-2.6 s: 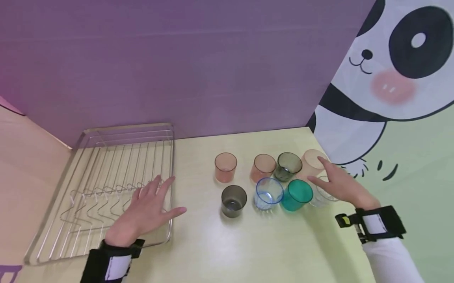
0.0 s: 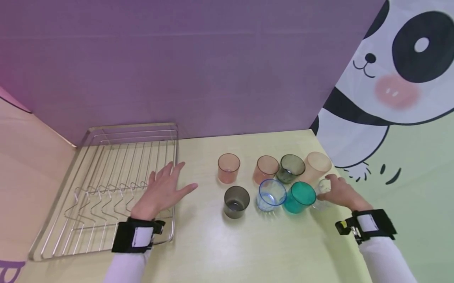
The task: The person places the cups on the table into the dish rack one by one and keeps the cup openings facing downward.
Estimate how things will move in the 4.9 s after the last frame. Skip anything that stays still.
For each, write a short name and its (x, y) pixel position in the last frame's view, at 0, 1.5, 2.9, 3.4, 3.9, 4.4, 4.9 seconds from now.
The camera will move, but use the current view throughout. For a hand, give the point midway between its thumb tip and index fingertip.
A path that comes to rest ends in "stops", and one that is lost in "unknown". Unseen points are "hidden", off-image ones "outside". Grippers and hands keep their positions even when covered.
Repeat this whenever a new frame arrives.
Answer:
clear faceted glass cup: (323, 195) (341, 188) (309, 148) (288, 148) (271, 151) (250, 157) (235, 164)
right hand: (324, 187) (340, 179) (314, 143) (294, 143) (275, 146) (255, 153) (241, 159)

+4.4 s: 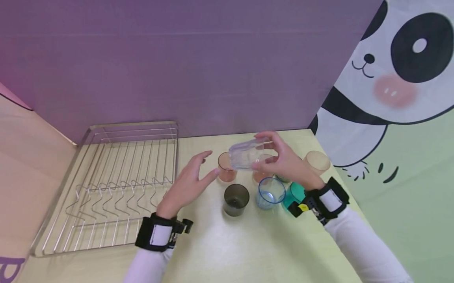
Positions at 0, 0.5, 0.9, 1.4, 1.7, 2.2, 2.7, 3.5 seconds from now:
clear faceted glass cup: (250, 154) (236, 161) (230, 162) (222, 163) (221, 163) (222, 162) (208, 158) (177, 159)
left hand: (217, 160) (222, 159) (222, 158) (220, 155) (220, 155) (222, 156) (207, 153) (178, 154)
right hand: (255, 150) (241, 157) (236, 157) (229, 157) (229, 156) (229, 155) (236, 148) (254, 142)

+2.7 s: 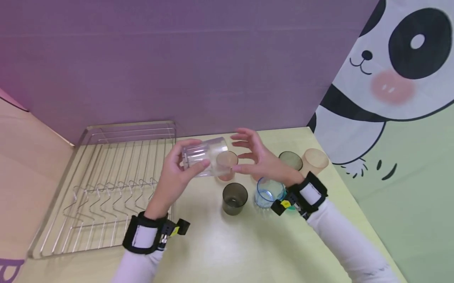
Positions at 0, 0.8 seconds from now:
clear faceted glass cup: (206, 157) (174, 159)
left hand: (205, 152) (175, 154)
right hand: (234, 147) (252, 141)

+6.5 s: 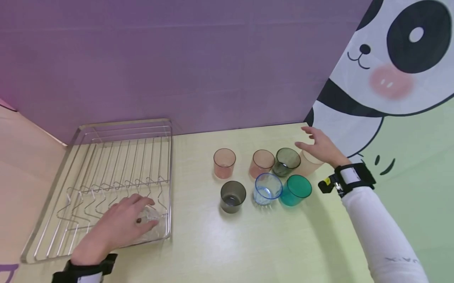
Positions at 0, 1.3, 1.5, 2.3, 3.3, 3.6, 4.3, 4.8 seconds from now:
clear faceted glass cup: (148, 221) (138, 223) stops
tall frosted pale pink cup: (309, 164) (309, 164) (309, 164) (309, 164) (306, 162) (306, 161) (308, 146) (301, 133)
left hand: (159, 213) (169, 170) (168, 165) (167, 164) (167, 164) (165, 164) (168, 163) (173, 155)
right hand: (300, 135) (298, 137) (299, 138) (300, 147) (300, 151) (301, 151) (311, 132) (306, 122)

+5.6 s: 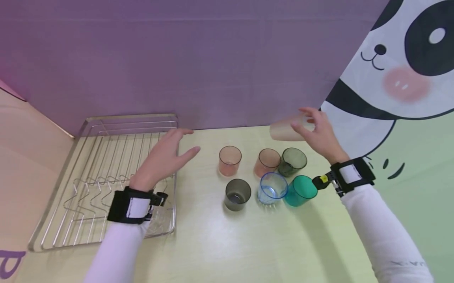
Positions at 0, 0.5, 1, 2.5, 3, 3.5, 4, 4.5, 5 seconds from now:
tall frosted pale pink cup: (289, 129) (276, 129) (258, 133) (230, 144) (226, 145) (217, 143) (201, 139) (180, 139) (157, 139)
left hand: (196, 139) (207, 139) (216, 139) (227, 141) (222, 144) (212, 141) (196, 138) (176, 136) (152, 137)
right hand: (297, 117) (284, 116) (270, 118) (246, 126) (242, 128) (248, 125) (262, 120) (276, 119) (288, 119)

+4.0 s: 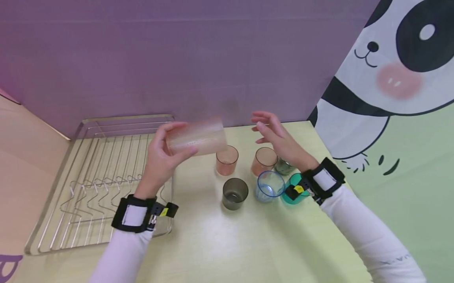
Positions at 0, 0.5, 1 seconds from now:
tall frosted pale pink cup: (196, 138) (175, 138) (152, 139)
left hand: (191, 137) (171, 136) (147, 137)
right hand: (257, 119) (271, 118) (283, 117)

